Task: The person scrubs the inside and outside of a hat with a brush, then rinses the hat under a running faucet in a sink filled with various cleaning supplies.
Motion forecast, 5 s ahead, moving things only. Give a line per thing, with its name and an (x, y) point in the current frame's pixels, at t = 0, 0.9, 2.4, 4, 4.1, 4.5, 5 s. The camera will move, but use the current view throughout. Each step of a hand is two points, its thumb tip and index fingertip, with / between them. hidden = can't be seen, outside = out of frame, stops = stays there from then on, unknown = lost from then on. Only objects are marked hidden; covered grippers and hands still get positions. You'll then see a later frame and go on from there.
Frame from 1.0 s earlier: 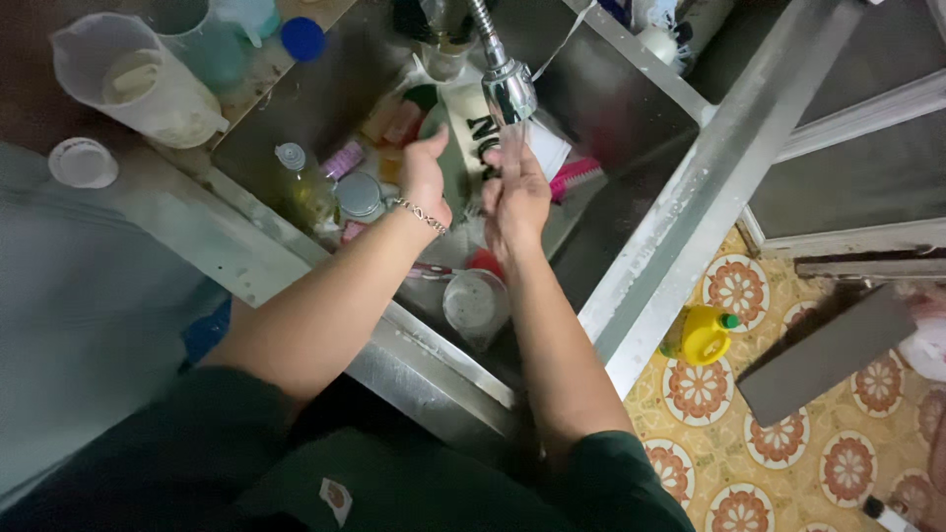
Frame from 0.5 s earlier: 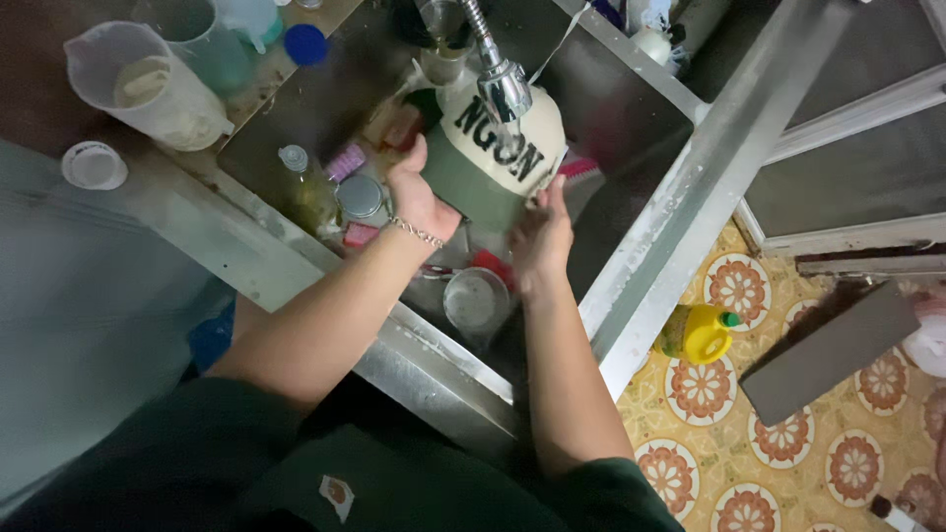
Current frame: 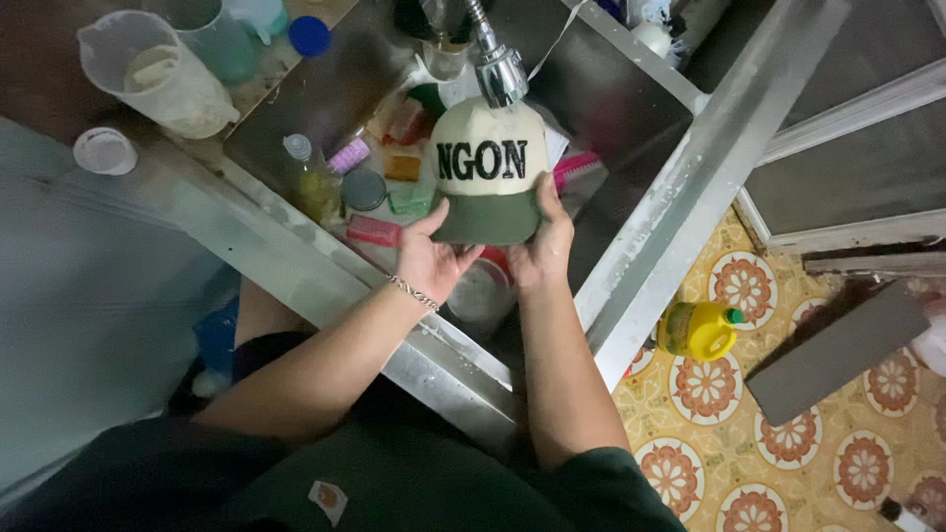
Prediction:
cream and green NGON baseball cap: (488, 170) (501, 184) (542, 173) hidden (603, 145) (548, 208) (487, 262)
left hand: (451, 200)/(460, 204) (460, 118)/(465, 118) (483, 148)/(482, 121) (383, 0)/outside (402, 46)/outside (416, 246)/(420, 238) (400, 201)/(444, 225)
right hand: (544, 168)/(536, 157) (566, 166)/(566, 171) (585, 231)/(579, 230) unknown

